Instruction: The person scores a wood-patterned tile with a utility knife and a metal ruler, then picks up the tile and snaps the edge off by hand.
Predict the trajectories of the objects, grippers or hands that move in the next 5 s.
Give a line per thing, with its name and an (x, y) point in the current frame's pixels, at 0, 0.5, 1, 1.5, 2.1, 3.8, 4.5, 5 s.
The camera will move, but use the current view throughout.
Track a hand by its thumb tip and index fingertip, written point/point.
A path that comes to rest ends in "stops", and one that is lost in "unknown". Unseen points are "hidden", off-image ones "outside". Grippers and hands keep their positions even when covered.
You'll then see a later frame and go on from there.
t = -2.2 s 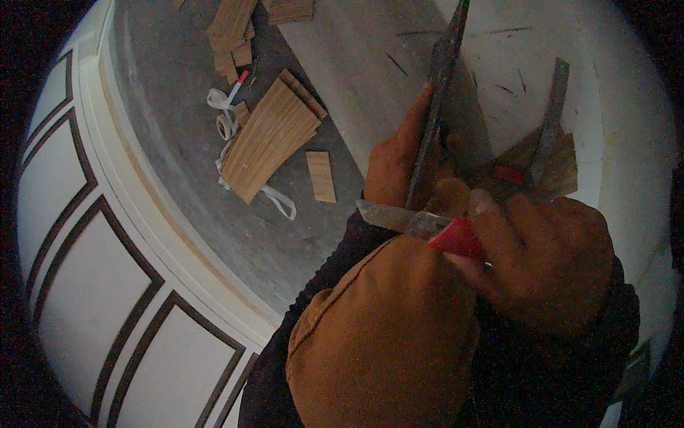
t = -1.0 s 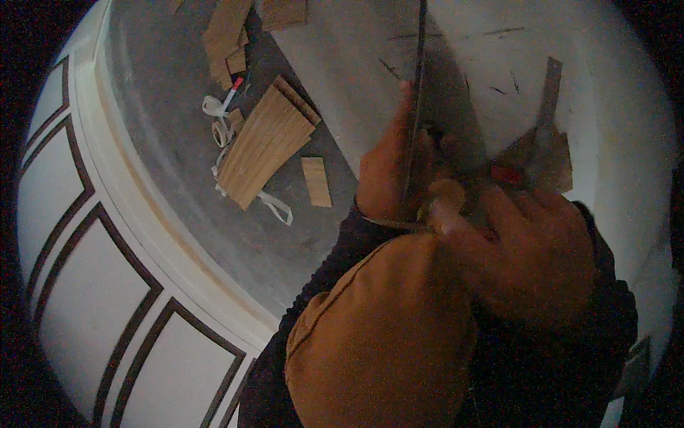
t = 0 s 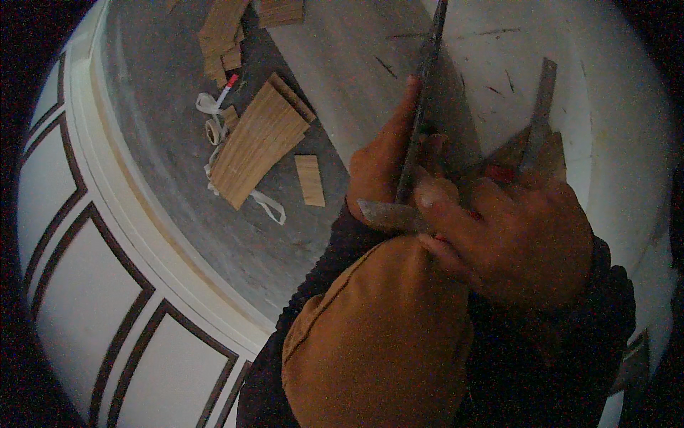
wood-patterned tile with dark backing: (422, 94) (431, 95) (428, 95) (434, 100) (440, 101) (443, 111) (454, 110) (440, 104)
red-handled utility knife: (427, 225) (432, 221) (432, 227) (428, 225) (441, 219) (439, 238) (468, 211) (455, 213)
left hand: (431, 144)/(408, 85) (430, 152)/(413, 85) (434, 156)/(408, 84) (429, 160)/(419, 91) (449, 164)/(425, 95) (432, 165)/(426, 100) (453, 173)/(438, 98) (439, 166)/(423, 96)
right hand: (446, 243)/(436, 191) (444, 229)/(439, 179) (436, 242)/(435, 189) (438, 239)/(434, 191) (451, 229)/(447, 175) (446, 247)/(446, 198) (471, 228)/(469, 165) (465, 229)/(458, 171)

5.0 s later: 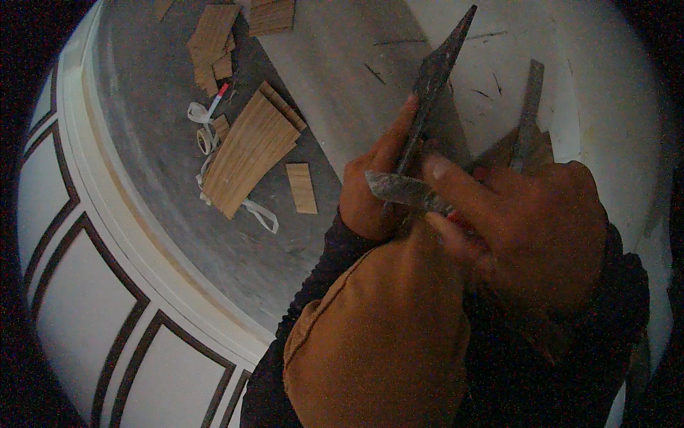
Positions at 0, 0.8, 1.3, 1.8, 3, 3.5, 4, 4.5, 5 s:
wood-patterned tile with dark backing: (424, 105) (428, 111) (433, 112) (432, 113) (436, 121) (419, 112) (421, 132) (441, 103) (434, 119)
red-handled utility knife: (442, 208) (427, 236) (423, 242) (435, 219) (525, 87) (414, 224) (409, 219) (433, 197) (426, 199)
left hand: (425, 165)/(407, 98) (428, 168)/(411, 95) (413, 166)/(412, 104) (427, 174)/(412, 104) (426, 181)/(413, 114) (415, 171)/(401, 103) (408, 192)/(387, 126) (425, 180)/(424, 109) (427, 184)/(424, 119)
right hand: (453, 223)/(444, 166) (438, 239)/(433, 190) (427, 252)/(428, 207) (453, 226)/(446, 179) (516, 111)/(506, 60) (419, 237)/(414, 186) (418, 239)/(431, 209) (429, 216)/(456, 188) (420, 215)/(447, 197)

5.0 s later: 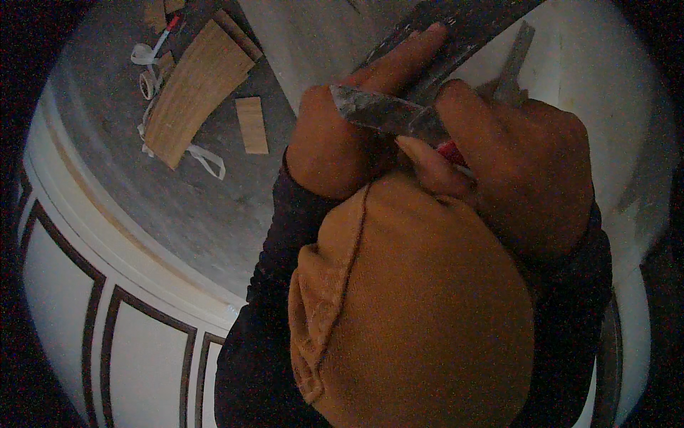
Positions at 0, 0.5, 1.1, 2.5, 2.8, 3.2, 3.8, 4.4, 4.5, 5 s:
wood-patterned tile with dark backing: (451, 41) (457, 47) (461, 49) (440, 41) (384, 31) (363, 11) (374, 11) (380, 12) (382, 11) (388, 19)
red-handled utility knife: (433, 128) (441, 125) (441, 124) (441, 97) (377, 95) (356, 80) (367, 72) (375, 68) (376, 64) (390, 67)
left hand: (428, 113)/(441, 38) (421, 108)/(443, 39) (421, 118)/(454, 44) (403, 113)/(433, 49) (356, 89)/(369, 30) (337, 67)/(353, 9) (347, 71)/(359, 10) (354, 76)/(366, 12) (356, 75)/(368, 10) (355, 84)/(368, 24)
right hand: (421, 148)/(460, 129) (419, 145)/(466, 124) (427, 144)/(475, 125) (408, 113)/(458, 96) (363, 113)/(400, 91) (343, 99)/(381, 79) (349, 90)/(394, 73) (352, 81)/(396, 63) (352, 79)/(396, 58) (365, 80)/(409, 60)

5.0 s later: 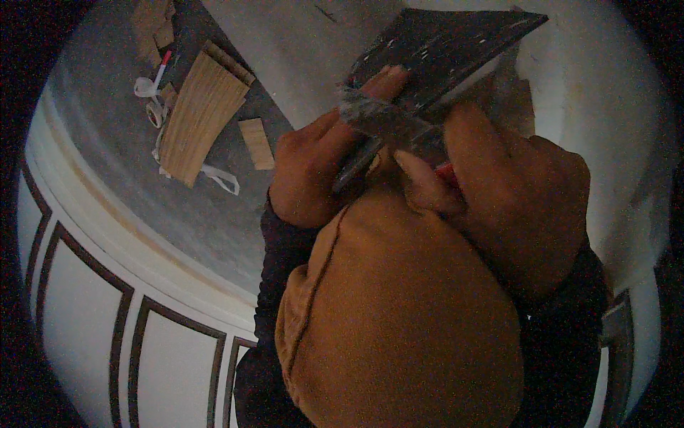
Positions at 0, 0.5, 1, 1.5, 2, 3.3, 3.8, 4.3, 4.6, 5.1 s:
wood-patterned tile with dark backing: (423, 73) (420, 102) (434, 91) (446, 101) (439, 102) (480, 122) (473, 120) (468, 122) (478, 127) (477, 126)
red-handled utility knife: (432, 146) (444, 171) (434, 178) (453, 175) (477, 169) (510, 191) (518, 192) (510, 195) (502, 203) (538, 189)
left hand: (391, 147)/(402, 83) (376, 177)/(384, 134) (388, 153)/(408, 107) (411, 172)/(423, 106) (393, 180)/(395, 135) (435, 195)/(439, 147) (424, 195)/(430, 149) (414, 195)/(423, 148) (428, 187)/(449, 140) (433, 193)/(453, 140)
right hand: (406, 159)/(452, 139) (416, 185)/(453, 156) (410, 191)/(455, 180) (422, 187)/(471, 175) (443, 180)/(487, 171) (483, 205)/(518, 181) (492, 204)/(535, 202) (487, 209)/(534, 210) (471, 219)/(522, 213) (498, 221)/(539, 193)

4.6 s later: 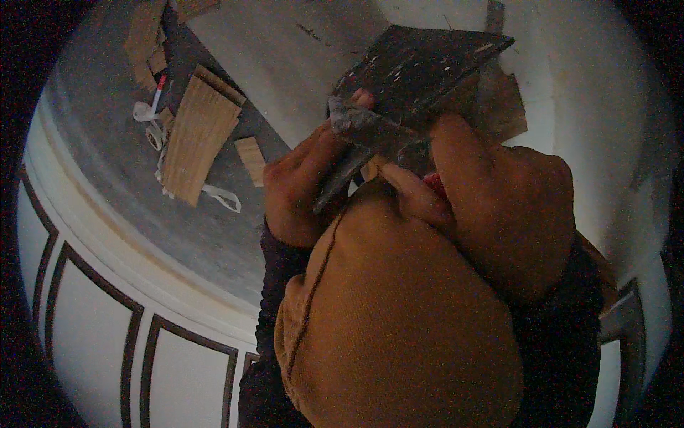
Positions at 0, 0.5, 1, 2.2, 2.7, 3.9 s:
wood-patterned tile with dark backing: (398, 92) (399, 92) (378, 93) (430, 47) (459, 85) (494, 103)
red-handled utility knife: (419, 154) (451, 128) (527, 44) (600, 44) (621, 99) (605, 81)
left hand: (361, 160)/(363, 108) (368, 165)/(369, 107) (343, 146)/(346, 102) (313, 76)/(337, 33) (302, 18)/(323, 7) (317, 77)/(324, 65)
right hand: (389, 176)/(447, 161) (406, 168)/(454, 132) (483, 54)/(496, 43) (548, 22)/(536, 35) (566, 81)/(569, 84) (565, 91)/(566, 88)

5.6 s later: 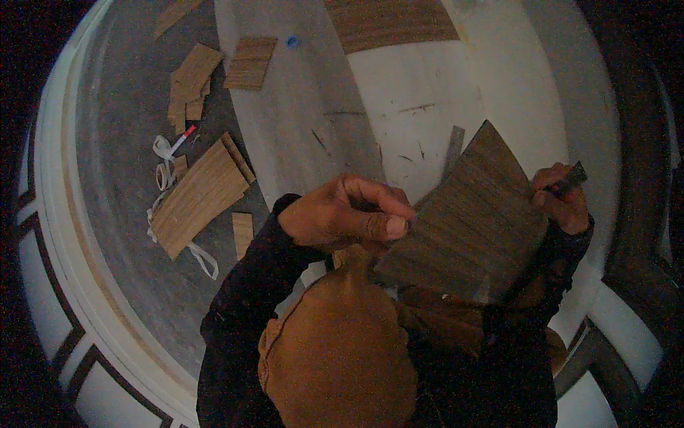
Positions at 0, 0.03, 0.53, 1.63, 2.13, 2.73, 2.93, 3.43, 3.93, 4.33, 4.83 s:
wood-patterned tile with dark backing: (476, 225) (476, 224) (471, 226) (359, 160) (362, 159) (364, 174) (374, 174) (383, 178) (385, 179) (385, 183) (376, 182)
red-handled utility knife: (560, 187) (561, 187) (558, 191) (390, 222) (353, 242) (357, 246) (370, 235) (380, 240) (378, 239) (382, 240) (378, 231)
left hand: (397, 226)/(406, 223) (395, 226)/(405, 223) (390, 225)/(404, 220) (346, 187)/(336, 156) (359, 205)/(347, 155) (361, 217)/(352, 167) (377, 218)/(366, 166) (378, 217)/(372, 171) (372, 216)/(371, 173) (373, 218)/(372, 177) (374, 220)/(367, 178)
right hand: (537, 198)/(543, 187) (535, 197)/(541, 186) (530, 204)/(535, 200) (395, 238)/(400, 195) (343, 258)/(385, 232) (356, 261)/(388, 237) (365, 251)/(400, 228) (372, 258)/(407, 233) (371, 259)/(408, 231) (378, 259)/(412, 234) (372, 246)/(404, 223)

